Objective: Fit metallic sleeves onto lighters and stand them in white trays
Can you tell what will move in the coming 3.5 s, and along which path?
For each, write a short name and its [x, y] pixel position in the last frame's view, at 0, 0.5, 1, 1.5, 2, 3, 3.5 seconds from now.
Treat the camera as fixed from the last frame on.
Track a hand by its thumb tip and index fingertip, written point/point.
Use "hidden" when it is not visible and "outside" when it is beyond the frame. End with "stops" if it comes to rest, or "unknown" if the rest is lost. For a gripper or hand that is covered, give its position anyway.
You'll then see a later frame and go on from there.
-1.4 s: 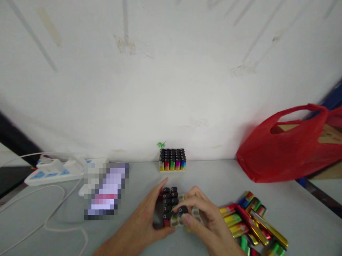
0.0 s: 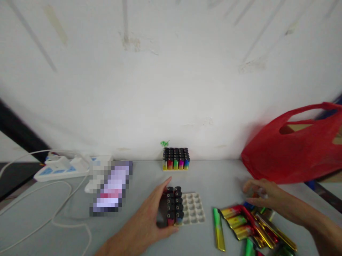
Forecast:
blue metallic lighter: [250, 205] [246, 197] [225, 175] [211, 202] [209, 206] [195, 195] [188, 196]
right hand: [248, 199]/[247, 196] [247, 200]/[250, 198] [220, 180]/[220, 184] [204, 184]/[208, 213] [201, 190]/[205, 219] [191, 195]/[185, 192] [188, 196]/[178, 188]

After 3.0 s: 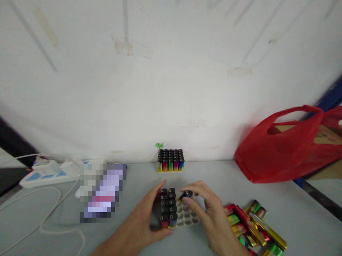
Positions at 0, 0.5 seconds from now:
right hand: [185, 196]/[179, 193] [182, 198]/[172, 190]

